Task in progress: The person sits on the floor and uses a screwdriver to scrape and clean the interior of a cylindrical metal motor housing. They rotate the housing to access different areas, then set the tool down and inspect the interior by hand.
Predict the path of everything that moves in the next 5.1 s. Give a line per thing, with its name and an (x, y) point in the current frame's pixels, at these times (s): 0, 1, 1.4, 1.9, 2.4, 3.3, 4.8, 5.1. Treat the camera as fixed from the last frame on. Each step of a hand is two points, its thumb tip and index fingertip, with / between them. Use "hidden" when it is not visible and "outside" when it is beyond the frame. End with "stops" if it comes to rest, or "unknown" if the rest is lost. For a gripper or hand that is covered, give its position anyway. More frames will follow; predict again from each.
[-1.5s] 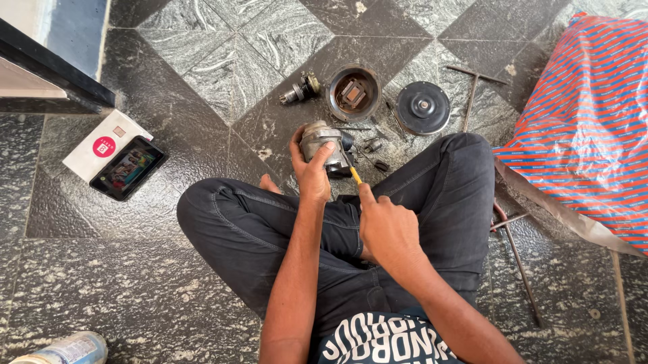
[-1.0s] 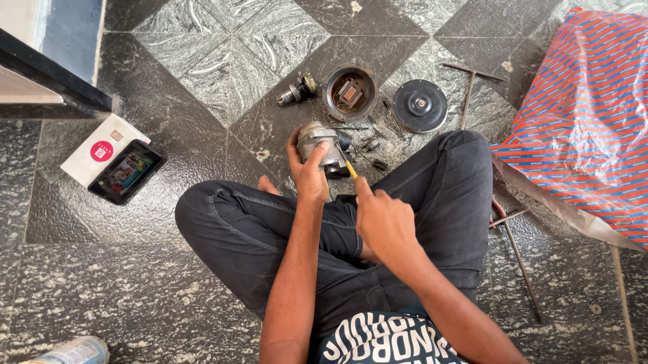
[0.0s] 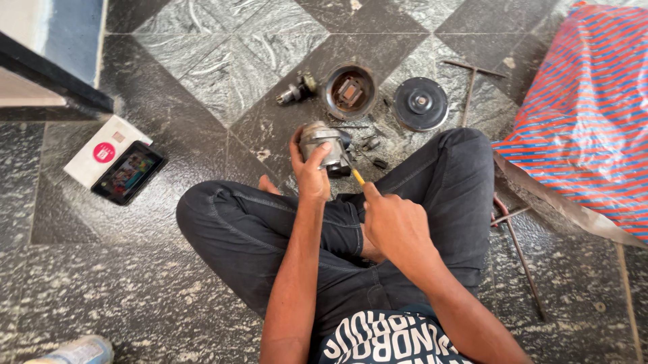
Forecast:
left hand: (326, 147)/(305, 127) (323, 146)/(303, 127) (322, 147)/(303, 128) (311, 147)/(303, 127) (308, 146)/(304, 127) (312, 148)/(311, 126) (311, 148)/(318, 128) (306, 147)/(314, 128)

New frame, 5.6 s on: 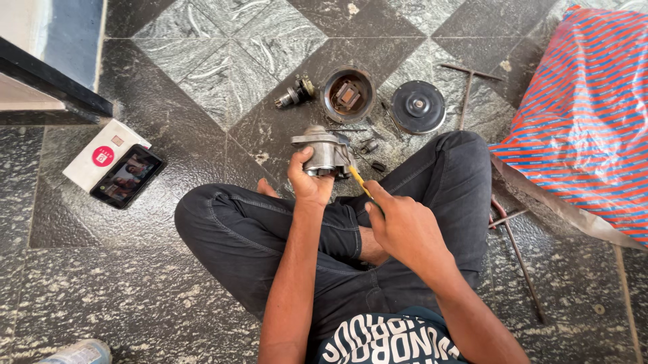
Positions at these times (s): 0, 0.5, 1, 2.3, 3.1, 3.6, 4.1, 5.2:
yellow and green screwdriver: (361, 183) (361, 190) (363, 182) (363, 190) (373, 197) (366, 192) (359, 184) (355, 185)
right hand: (370, 207)/(369, 183) (369, 213)/(366, 187) (370, 206)/(370, 182) (375, 216)/(370, 190) (386, 223)/(384, 200) (376, 214)/(371, 191) (367, 209)/(364, 185) (364, 211)/(359, 186)

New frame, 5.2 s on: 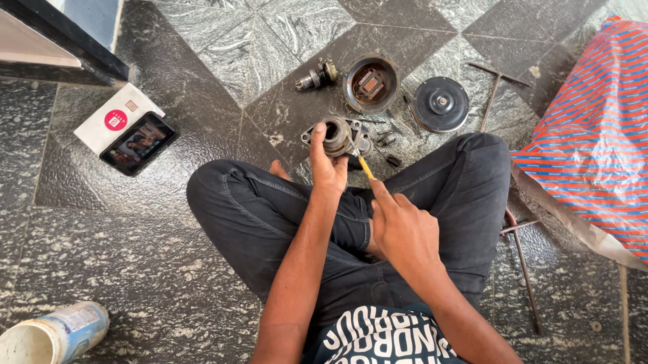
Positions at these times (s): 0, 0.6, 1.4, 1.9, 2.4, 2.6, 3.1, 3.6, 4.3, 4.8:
cylindrical metal motor housing: (337, 138) (339, 139) (337, 138) (338, 139) (338, 139) (339, 139) (348, 143) (348, 147) (353, 152) (356, 146)
yellow and green screwdriver: (371, 177) (373, 175) (370, 170) (374, 179) (374, 176) (376, 179) (388, 171) (393, 178) (397, 185) (394, 177)
left hand: (318, 129)/(333, 125) (321, 129)/(333, 124) (317, 129)/(330, 124) (322, 128)/(335, 125) (321, 129)/(333, 125) (323, 128)/(335, 125) (337, 132)/(338, 121) (323, 123)/(348, 118) (341, 124)/(361, 122) (337, 126)/(336, 118)
right hand: (376, 204)/(375, 178) (378, 202)/(375, 176) (375, 197)/(374, 172) (378, 204)/(377, 178) (380, 204)/(378, 178) (379, 205)/(378, 179) (394, 199)/(392, 170) (402, 206)/(397, 179) (407, 212)/(404, 185) (401, 204)/(401, 177)

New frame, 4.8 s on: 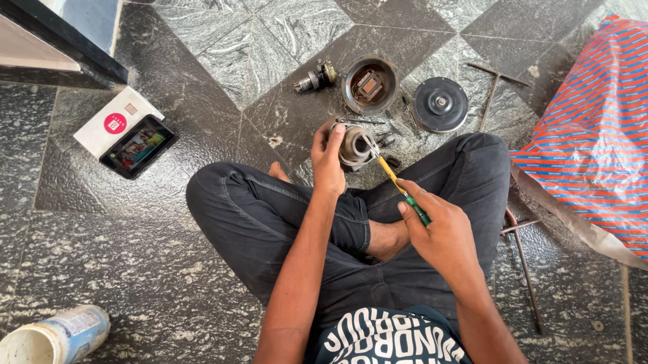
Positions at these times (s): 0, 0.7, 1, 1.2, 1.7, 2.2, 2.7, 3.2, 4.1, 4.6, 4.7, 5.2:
cylindrical metal motor housing: (355, 148) (346, 145) (344, 144) (344, 144) (340, 143) (340, 143) (334, 140) (334, 139) (340, 142) stops
yellow and green screwdriver: (394, 178) (370, 191) (367, 190) (365, 186) (359, 187) (358, 180) (355, 188) (356, 188) (358, 184) (353, 183) (354, 181) (358, 185)
left hand: (336, 127)/(336, 119) (325, 128)/(324, 128) (324, 130)/(318, 129) (326, 131)/(319, 130) (321, 131)/(312, 129) (323, 134)/(310, 130) (318, 134)/(304, 130) (316, 131)/(306, 128) (319, 132)/(313, 129) (316, 132)/(308, 128) (317, 131)/(311, 127) (319, 132)/(313, 130)
right hand: (401, 205)/(401, 178) (380, 216)/(376, 194) (375, 212)/(372, 188) (372, 208)/(369, 184) (365, 213)/(364, 188) (363, 209)/(362, 181) (361, 214)/(359, 186) (363, 214)/(361, 188) (365, 212)/(364, 185) (361, 210)/(358, 184) (361, 209)/(359, 181) (366, 212)/(363, 186)

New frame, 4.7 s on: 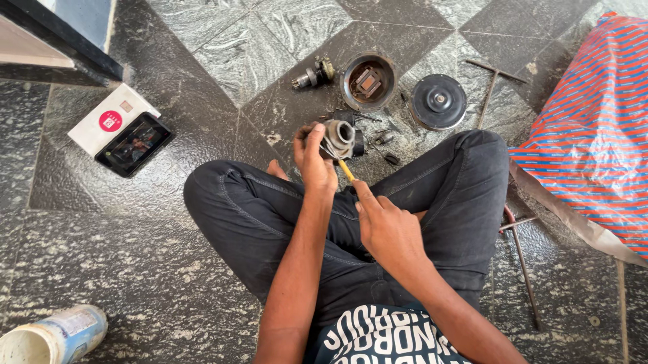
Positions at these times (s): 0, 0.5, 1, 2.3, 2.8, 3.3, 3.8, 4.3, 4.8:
yellow and green screwdriver: (352, 179) (357, 183) (357, 186) (358, 182) (360, 184) (360, 183) (361, 184) stops
left hand: (315, 128)/(309, 125) (318, 130)/(311, 127) (318, 128)/(313, 127) (320, 129)/(315, 127) (321, 129)/(317, 129) (320, 128)/(315, 128) (322, 129)/(318, 128) (325, 129)/(322, 128) (328, 129)/(321, 127)

